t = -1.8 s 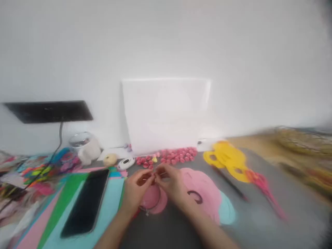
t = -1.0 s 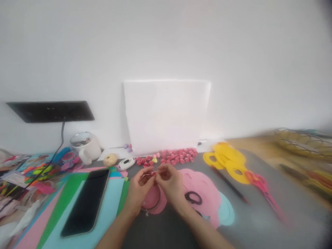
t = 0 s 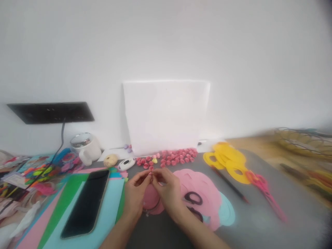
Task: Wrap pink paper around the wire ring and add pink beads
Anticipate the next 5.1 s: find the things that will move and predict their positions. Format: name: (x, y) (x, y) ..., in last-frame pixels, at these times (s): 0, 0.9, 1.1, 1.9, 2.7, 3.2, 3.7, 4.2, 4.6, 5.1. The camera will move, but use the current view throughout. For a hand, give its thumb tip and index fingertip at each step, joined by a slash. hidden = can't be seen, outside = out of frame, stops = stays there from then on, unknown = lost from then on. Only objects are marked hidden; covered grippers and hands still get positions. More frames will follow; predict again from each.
small pink paper flower: (151, 174) (151, 173) (152, 174) (152, 174) (154, 174) (153, 175) (152, 171) (144, 169) (149, 170) (144, 169)
thin ring-shaped tape roll: (150, 198) (150, 198) (150, 198) (150, 198) (150, 198) (150, 198) (150, 198) (147, 194) (151, 184) (150, 178)
left hand: (151, 175)/(150, 171) (152, 175)/(150, 169) (152, 175)/(151, 170) (153, 175)/(150, 170) (155, 176)/(153, 169) (154, 178)/(156, 172) (150, 175)/(153, 168) (146, 170)/(148, 163) (149, 174)/(151, 166) (144, 172)/(147, 164)
right hand: (156, 177)/(152, 175) (156, 176)/(151, 175) (157, 176)/(152, 174) (157, 177)/(153, 176) (157, 175)/(157, 174) (157, 178)/(155, 176) (157, 173)/(152, 171) (162, 199)/(157, 205) (160, 187)/(161, 186) (155, 180)/(152, 175)

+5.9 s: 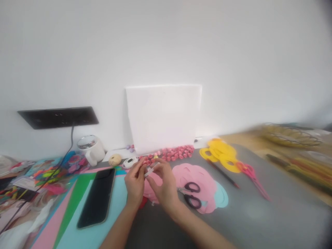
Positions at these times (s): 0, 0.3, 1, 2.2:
black-handled scissors: (188, 194) (188, 194) (187, 192) (161, 179)
right hand: (150, 177)/(151, 170) (153, 171)/(153, 171) (200, 204)/(188, 193) (167, 185)/(157, 172)

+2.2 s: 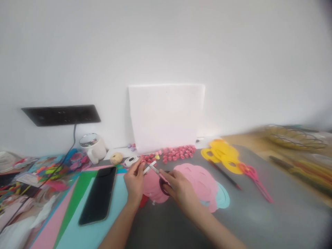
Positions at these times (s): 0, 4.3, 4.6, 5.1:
small pink paper flower: (142, 161) (153, 166) (155, 166) (160, 170)
thin ring-shaped tape roll: (150, 167) (153, 184) stops
black-handled scissors: (162, 178) (187, 189) stops
left hand: (143, 163)/(142, 157) (153, 167)/(154, 161) (156, 169)/(158, 163) (159, 172)/(161, 168)
right hand: (169, 184)/(158, 171) (165, 158)/(161, 159) (157, 167)/(159, 171) (163, 171)/(164, 174)

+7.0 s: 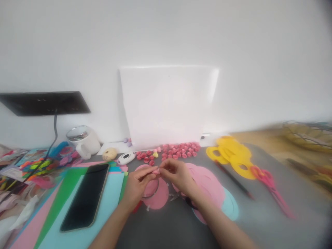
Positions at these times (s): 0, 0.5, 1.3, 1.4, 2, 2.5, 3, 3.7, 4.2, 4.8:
small pink paper flower: (157, 170) (160, 176) (159, 176) (159, 176) (158, 175) (158, 175) (159, 176) (149, 165) (155, 169) (156, 170)
left hand: (156, 174)/(159, 168) (159, 179)/(165, 177) (159, 177)/(165, 179) (159, 177)/(165, 178) (157, 177)/(163, 174) (156, 176)/(163, 175) (158, 177)/(163, 177) (148, 168)/(149, 161) (153, 172)/(154, 165) (154, 173)/(157, 167)
right hand: (161, 171)/(161, 171) (163, 175)/(162, 179) (160, 173)/(161, 179) (160, 173)/(161, 180) (162, 174)/(161, 181) (163, 174)/(161, 182) (161, 174)/(160, 181) (159, 187)/(163, 186) (159, 169)/(159, 174) (158, 170)/(161, 176)

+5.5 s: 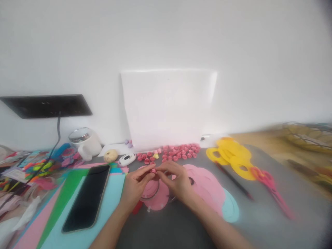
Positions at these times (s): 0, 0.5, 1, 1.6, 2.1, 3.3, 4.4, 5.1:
small pink paper flower: (154, 169) (156, 172) (157, 172) (157, 173) (153, 170) (155, 171) (155, 171) (163, 164)
left hand: (154, 173)/(154, 165) (156, 174)/(157, 171) (156, 175)/(158, 173) (157, 175)/(159, 174) (154, 172)/(154, 164) (155, 171)/(159, 167) (157, 172)/(161, 174) (150, 166)/(151, 166)
right hand: (159, 172)/(154, 172) (159, 171)/(156, 175) (162, 170)/(162, 175) (162, 172)/(164, 178) (158, 175)/(152, 172) (157, 178)/(153, 171) (158, 177)/(155, 168) (163, 167)/(162, 169)

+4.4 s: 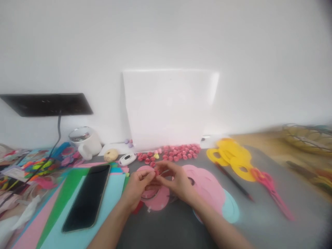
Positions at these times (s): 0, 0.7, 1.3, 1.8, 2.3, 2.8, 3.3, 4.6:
small pink paper flower: (156, 172) (164, 165) (157, 158) (157, 161) hidden hidden hidden hidden
black-handled scissors: (188, 193) (188, 193) (188, 193) (188, 193) (188, 193) (188, 193) (188, 193) (182, 201)
left hand: (158, 172)/(162, 174) (151, 166)/(152, 166) (144, 165)/(147, 164) (144, 165)/(147, 164) (142, 225)/(194, 222) (168, 226)/(175, 201) (157, 196)/(153, 187) (150, 169)/(151, 168)
right hand: (159, 177)/(156, 168) (164, 168)/(163, 169) (158, 158)/(158, 159) (158, 161)/(161, 160) (166, 50)/(151, 65) (117, 87)/(114, 99) (136, 146)/(135, 150) (183, 204)/(179, 204)

